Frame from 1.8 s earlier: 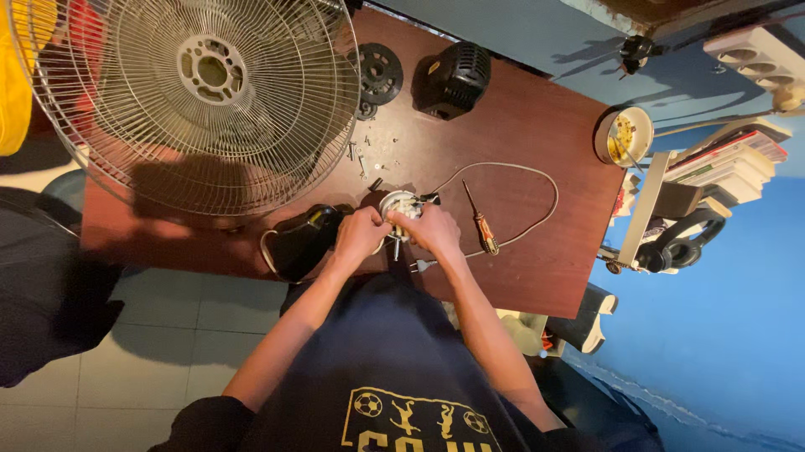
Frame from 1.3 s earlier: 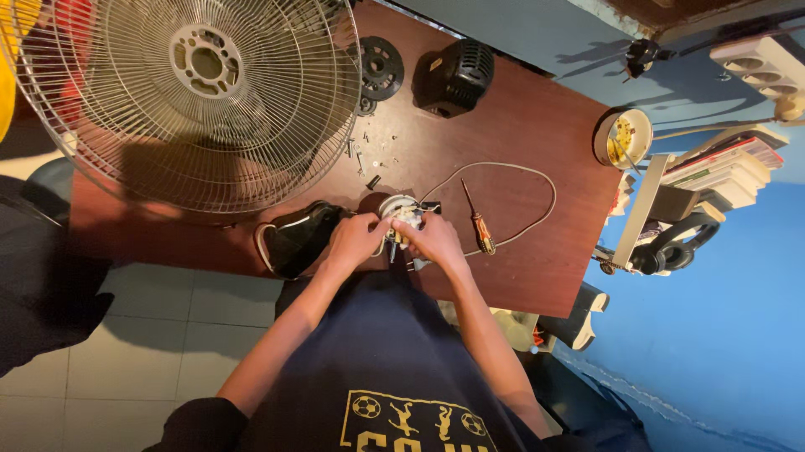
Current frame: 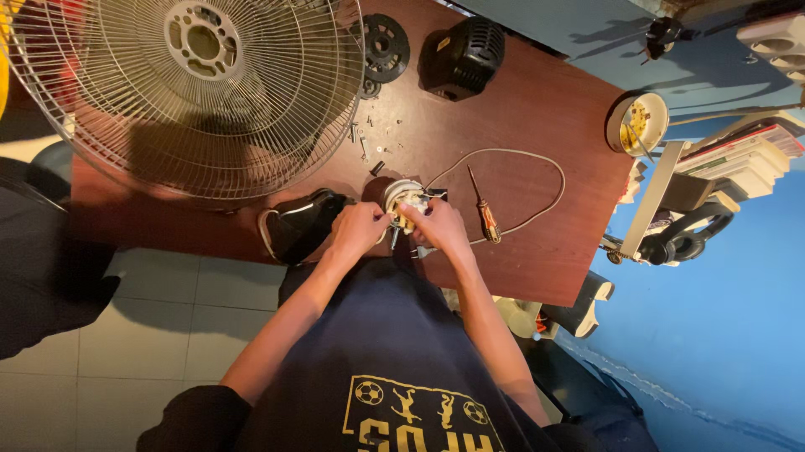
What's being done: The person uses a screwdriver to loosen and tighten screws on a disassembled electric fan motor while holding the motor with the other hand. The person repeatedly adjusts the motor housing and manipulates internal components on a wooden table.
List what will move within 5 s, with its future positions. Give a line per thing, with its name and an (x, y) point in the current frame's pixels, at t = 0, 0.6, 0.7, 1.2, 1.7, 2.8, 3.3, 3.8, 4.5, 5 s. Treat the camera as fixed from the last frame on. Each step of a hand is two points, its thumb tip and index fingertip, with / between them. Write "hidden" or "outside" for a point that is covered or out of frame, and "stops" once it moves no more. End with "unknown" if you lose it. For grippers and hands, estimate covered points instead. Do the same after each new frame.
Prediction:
left hand: (392, 216)/(381, 219) (392, 214)/(381, 220) (393, 214)/(381, 219) (392, 212)/(381, 212) (392, 211)/(382, 213) (389, 215)/(382, 196) (396, 222)/(379, 196) (337, 198)/(360, 197) (384, 207)/(376, 201) (378, 204)/(374, 201)

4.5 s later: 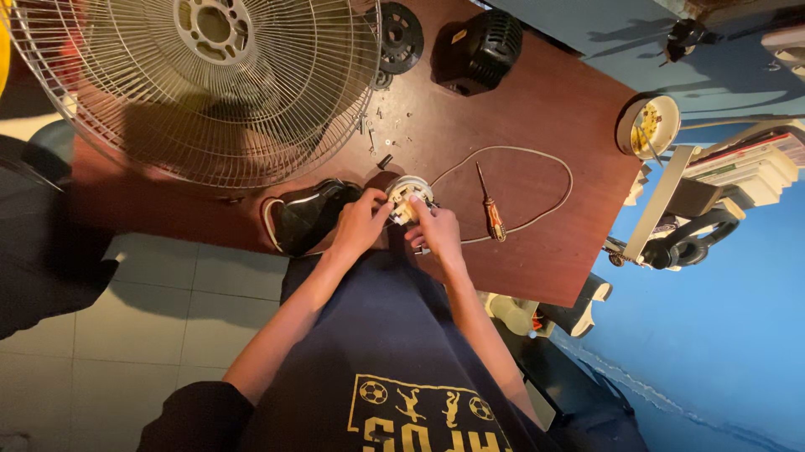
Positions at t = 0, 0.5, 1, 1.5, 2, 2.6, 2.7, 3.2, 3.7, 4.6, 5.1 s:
left hand: (391, 203)/(383, 196) (385, 199)/(380, 195) (385, 199)/(379, 196) (387, 199)/(379, 195) (387, 197)/(383, 185) (386, 197)/(384, 186) (387, 197)/(384, 187) (388, 194)/(384, 187) (392, 197)/(389, 187) (392, 188)/(390, 179) (394, 185)/(393, 174)
right hand: (415, 197)/(413, 223) (412, 198)/(411, 222) (406, 200)/(406, 223) (406, 200)/(407, 222) (409, 197)/(409, 221) (410, 195)/(408, 219) (410, 195)/(409, 220) (412, 200)/(412, 228) (445, 183)/(451, 208) (395, 119)/(395, 111) (386, 117)/(385, 111)

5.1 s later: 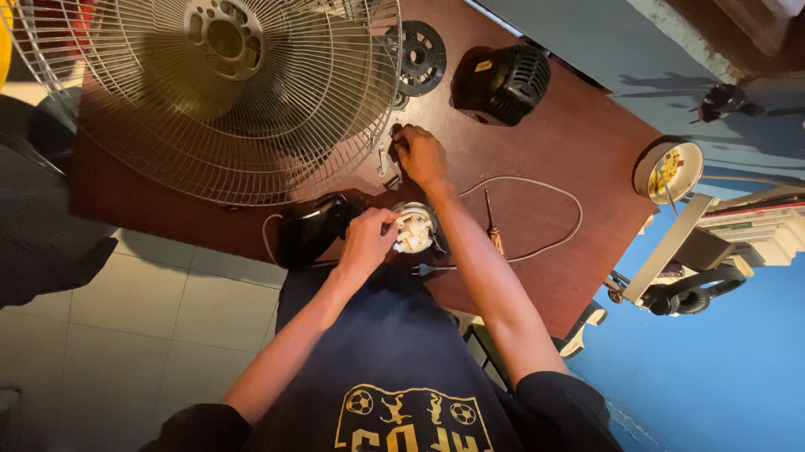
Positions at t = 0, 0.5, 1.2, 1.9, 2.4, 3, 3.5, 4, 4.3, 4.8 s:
small metal screw: hidden hidden hidden (408, 220) (405, 216) (419, 200) (419, 200) (416, 201) (409, 212) (408, 213)
right hand: (400, 145)/(400, 138) (406, 142)/(410, 135) (407, 149)/(409, 149) (414, 221)/(416, 214) (409, 217)/(411, 213) (425, 199)/(429, 198) (425, 195)/(430, 195) (421, 196)/(426, 196) (414, 209)/(417, 205) (412, 210)/(414, 207)

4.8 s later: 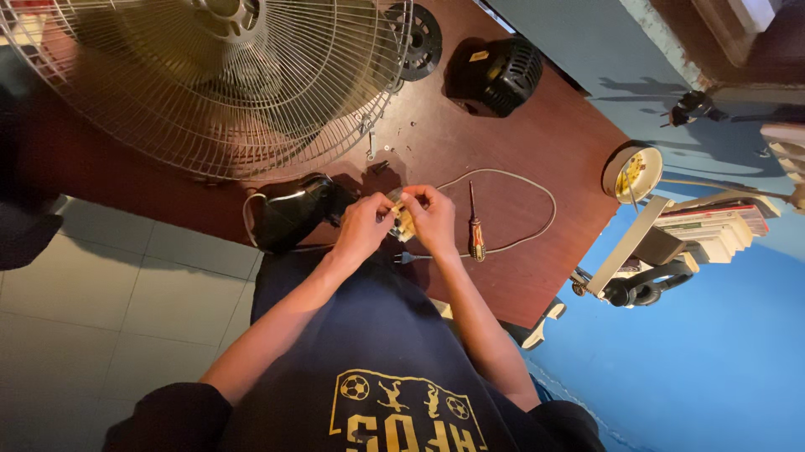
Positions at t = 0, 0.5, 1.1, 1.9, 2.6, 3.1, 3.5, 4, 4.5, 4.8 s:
left hand: (393, 213)/(388, 206) (389, 216)/(386, 207) (382, 199)/(381, 189) (380, 192)/(381, 184) (377, 183)/(380, 179) (379, 192)/(384, 182) (384, 198)/(385, 187) stops
right hand: (406, 195)/(408, 192) (412, 176)/(416, 176) (414, 170)/(415, 169) (412, 168)/(414, 167) (413, 167)/(413, 168) (404, 167)/(408, 167) (408, 174)/(412, 175) (411, 175)/(415, 174) (402, 185)/(403, 181) (405, 195)/(405, 189)

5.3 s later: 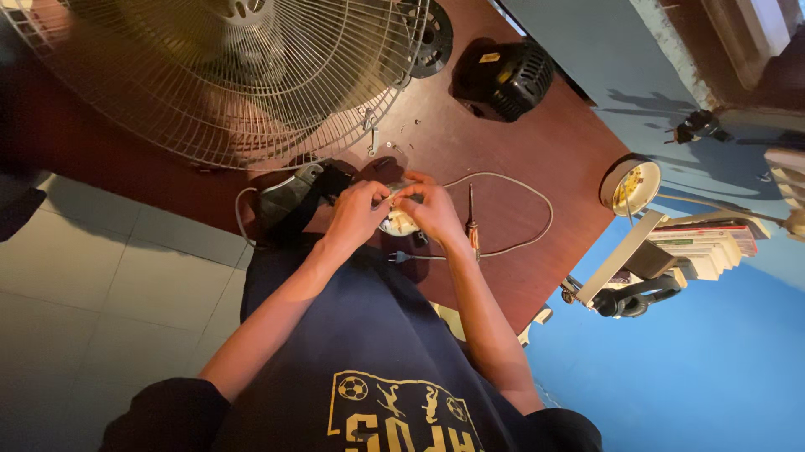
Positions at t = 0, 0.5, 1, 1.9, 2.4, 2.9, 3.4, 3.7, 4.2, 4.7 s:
orange-handled screwdriver: (472, 229) (472, 229) (472, 229) (477, 239) (479, 237) (517, 245) (472, 228) (471, 228) (470, 228) (451, 242)
left hand: (387, 203)/(385, 194) (390, 203)/(387, 194) (388, 203)/(387, 193) (402, 234)/(397, 223) (402, 230)/(397, 216) (402, 230)/(399, 209) (396, 230)/(405, 199) (395, 233)/(404, 204) stops
right hand: (400, 203)/(399, 196) (396, 204)/(399, 194) (404, 226)/(409, 203) (469, 243)/(495, 238) (470, 257)/(488, 250) (565, 271)/(581, 251) (500, 238)/(522, 218) (499, 237)/(520, 215) (498, 237)/(519, 214) (450, 252)/(480, 230)

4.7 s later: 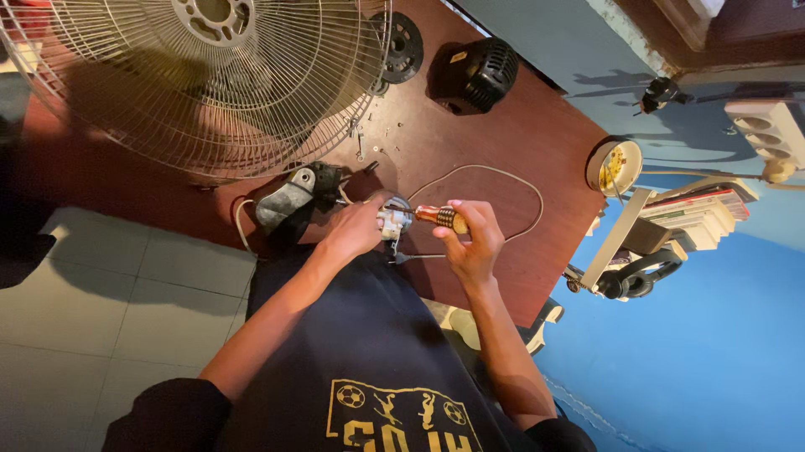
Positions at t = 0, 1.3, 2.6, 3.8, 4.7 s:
orange-handled screwdriver: (430, 215) (440, 222) (414, 233) (413, 236) (421, 236)
right hand: (431, 226)/(457, 200) (465, 241)/(477, 216) (420, 266)/(425, 246) (424, 267)/(427, 250) (424, 262)/(435, 237)

